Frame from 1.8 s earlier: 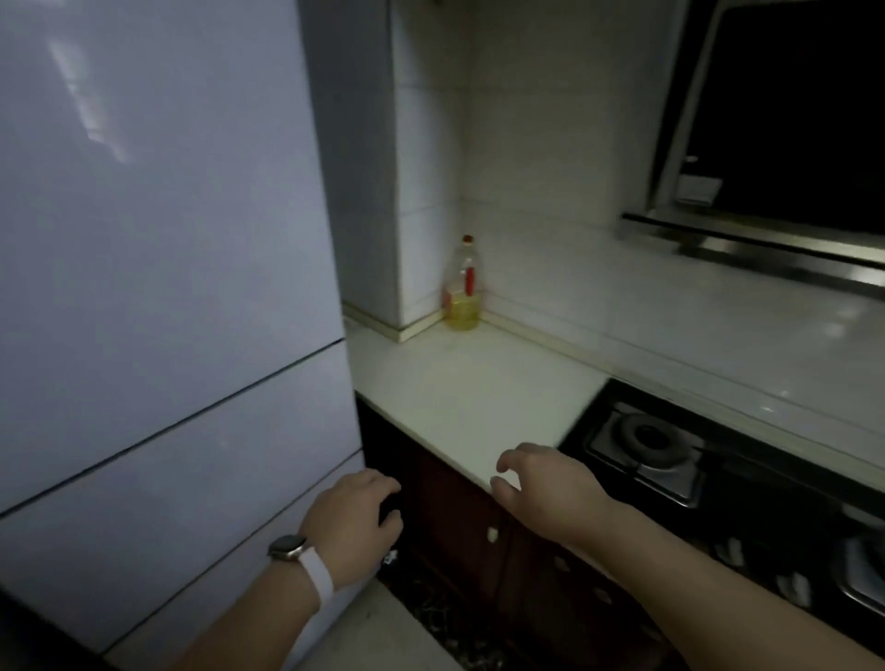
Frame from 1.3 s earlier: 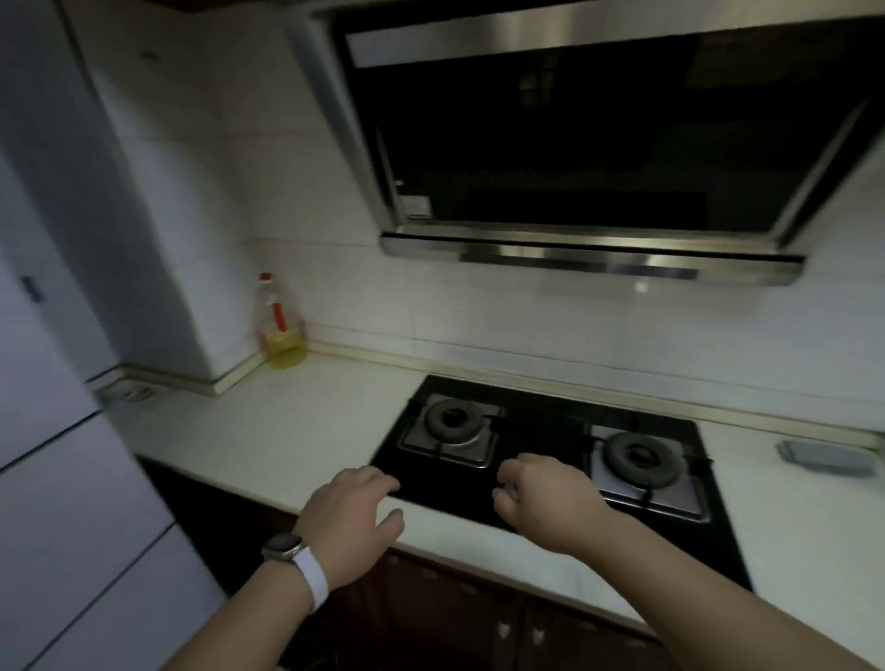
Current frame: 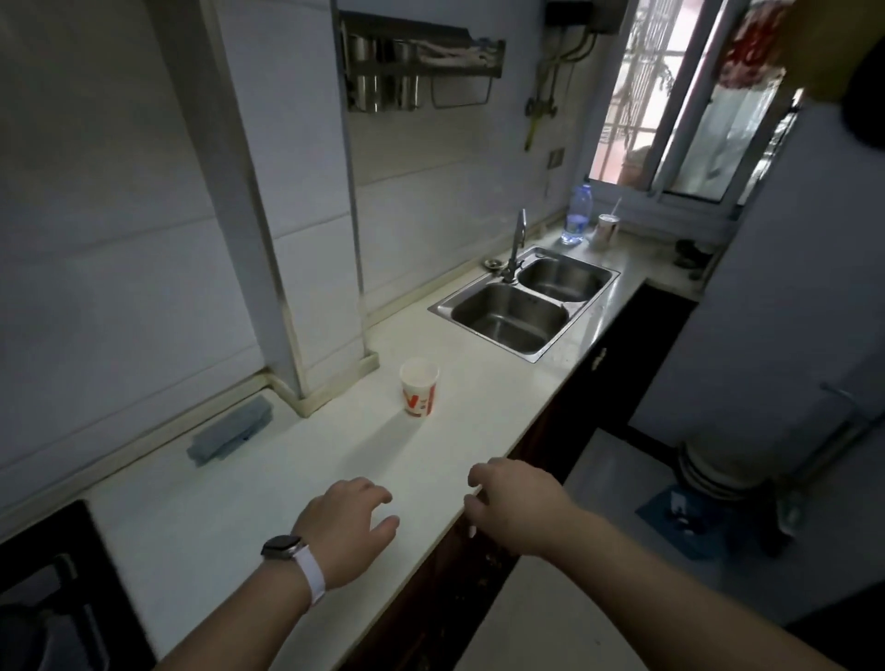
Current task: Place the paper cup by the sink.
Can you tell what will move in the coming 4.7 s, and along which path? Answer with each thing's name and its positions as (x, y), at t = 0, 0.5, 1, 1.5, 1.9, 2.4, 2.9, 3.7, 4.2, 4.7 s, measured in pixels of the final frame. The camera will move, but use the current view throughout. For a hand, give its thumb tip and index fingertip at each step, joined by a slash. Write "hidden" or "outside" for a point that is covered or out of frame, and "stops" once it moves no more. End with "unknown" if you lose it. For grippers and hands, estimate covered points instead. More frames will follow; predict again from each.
red and white paper cup: (419, 386) (419, 386) (419, 386) (419, 386) (418, 381) (421, 372) (458, 345) (554, 306) (653, 278) (666, 260)
left hand: (399, 510)/(394, 489) (402, 426)/(397, 418) (413, 400)/(407, 402) (420, 398)/(391, 395) (444, 375)/(410, 375) (446, 373)/(416, 366) (481, 351)/(451, 340) (571, 317)/(550, 302) (667, 290)/(655, 274) (682, 266)/(663, 257)
right hand: (466, 488)/(469, 474) (466, 407)/(469, 402) (463, 397)/(466, 400) (449, 373)/(452, 373) (434, 378)/(429, 383) (437, 371)/(430, 382) (474, 353)/(467, 359) (565, 320)/(555, 326) (666, 285)/(650, 295) (675, 271)/(661, 279)

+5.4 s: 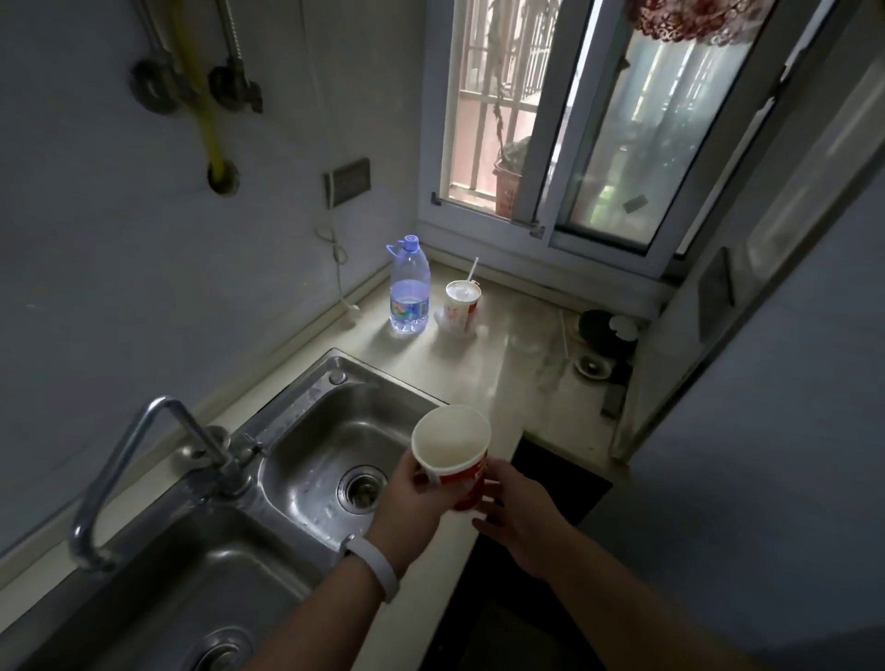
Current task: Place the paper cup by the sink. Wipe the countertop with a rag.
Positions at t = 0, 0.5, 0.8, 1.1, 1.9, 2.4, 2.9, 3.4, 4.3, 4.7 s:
red and white paper cup: (452, 452) (429, 376) (442, 340) (442, 327) (439, 333) (441, 334) (441, 334) hidden hidden hidden
left hand: (466, 491)/(451, 451) (442, 404)/(426, 376) (462, 360)/(433, 346) (461, 346)/(439, 334) (449, 353)/(426, 340) (383, 391)/(368, 381) outside/(185, 668) outside unknown
right hand: (481, 462)/(463, 474) (449, 392)/(441, 398) (460, 360)/(451, 361) (460, 339)/(455, 335) (460, 344)/(462, 340) (434, 347)/(427, 354) (313, 540)/(307, 526) outside unknown

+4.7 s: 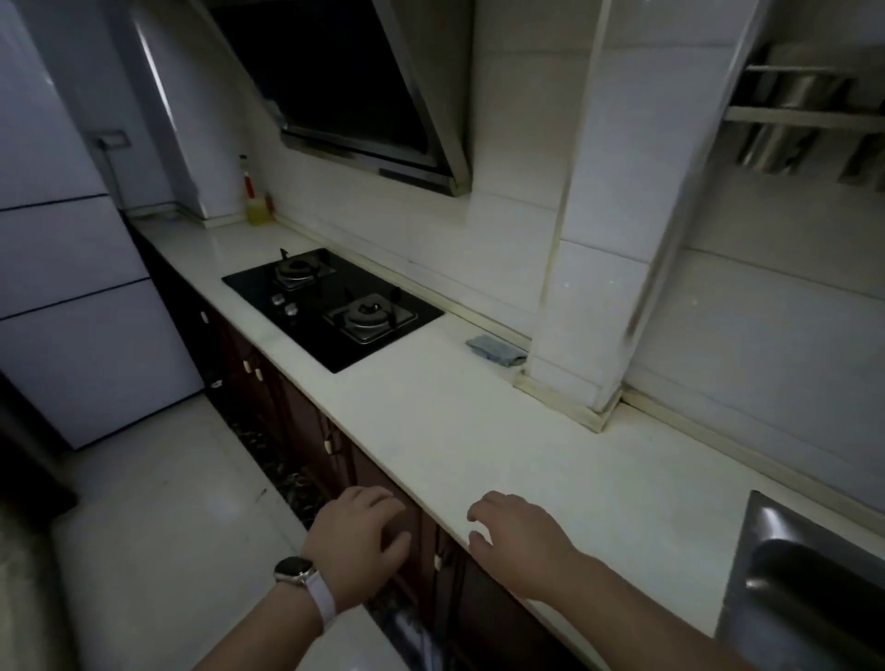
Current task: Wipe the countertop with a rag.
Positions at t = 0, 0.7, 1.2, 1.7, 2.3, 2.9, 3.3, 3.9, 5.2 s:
blue-gray rag: (496, 350) (496, 350) (496, 350) (496, 350) (496, 350) (495, 350) (472, 364) (437, 393) (508, 487)
left hand: (405, 542)/(398, 529) (365, 439)/(364, 431) (414, 373)/(412, 370) (446, 363)/(449, 360) (471, 340)/(478, 335) (485, 353)/(491, 346) (463, 363)/(467, 363) (420, 401)/(431, 399) (488, 495)/(498, 489)
right hand: (471, 527)/(467, 511) (417, 432)/(417, 425) (455, 371)/(456, 369) (483, 367)/(487, 368) (481, 345)/(491, 341) (485, 349)/(500, 341) (462, 361)/(479, 359) (421, 382)/(442, 382) (496, 499)/(512, 497)

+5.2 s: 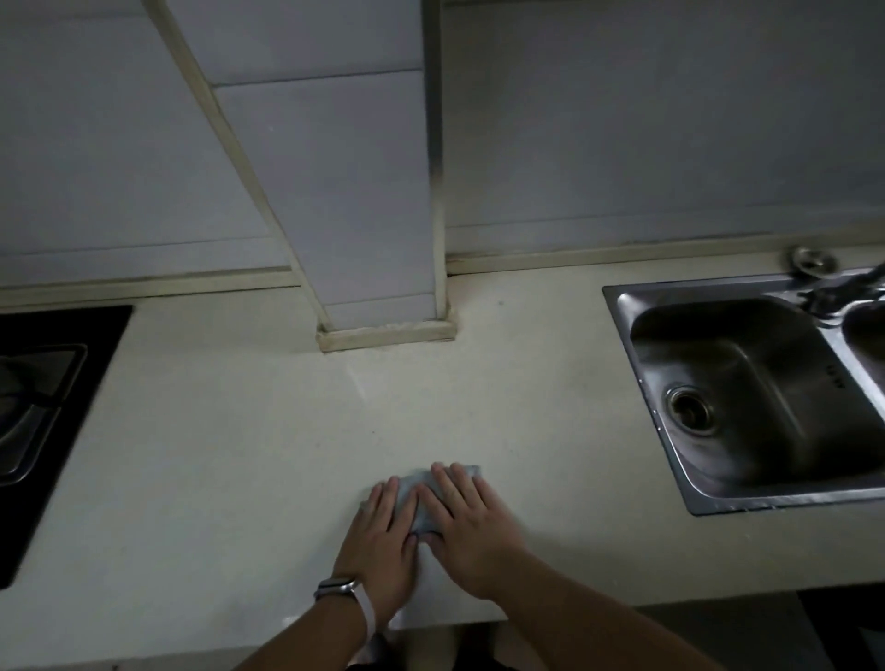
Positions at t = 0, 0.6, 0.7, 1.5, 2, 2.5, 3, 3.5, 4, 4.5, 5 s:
blue-gray rag: (420, 499) (465, 453) (466, 438) (444, 365) (417, 365) (365, 371) (350, 389) (357, 444) (359, 503) (339, 501) (307, 423)
left hand: (411, 544)/(410, 508) (458, 473)/(455, 429) (457, 455)/(454, 412) (434, 380)/(435, 346) (404, 376)/(408, 343) (351, 385)/(355, 351) (337, 406)/(341, 370) (343, 464)/(348, 421) (338, 535)/(350, 492) (315, 544)/(326, 503) (296, 443)/(300, 400)
right hand: (424, 541)/(432, 503) (470, 468)/(471, 425) (469, 453)/(470, 412) (445, 377)/(448, 344) (417, 375)/(424, 342) (363, 382)/(371, 349) (356, 402)/(356, 366) (363, 460)/(363, 419) (363, 526)/(367, 473) (345, 535)/(360, 499) (309, 439)/(310, 399)

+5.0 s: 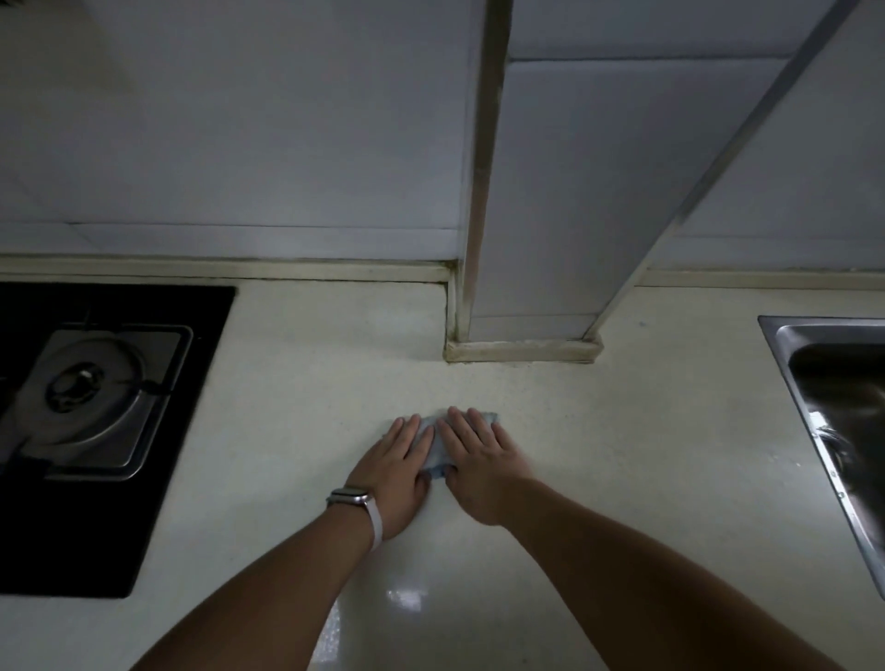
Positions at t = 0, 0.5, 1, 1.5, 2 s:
blue-gray rag: (438, 444) (434, 403) (441, 402) (378, 342) (372, 313)
left hand: (427, 466)/(430, 417) (433, 422)/(428, 377) (419, 394)/(410, 385) (346, 330)/(337, 329) (345, 298)/(339, 295)
right hand: (444, 464)/(441, 417) (441, 412)/(442, 374) (467, 397)/(475, 378) (406, 337)/(408, 327) (401, 305)/(402, 295)

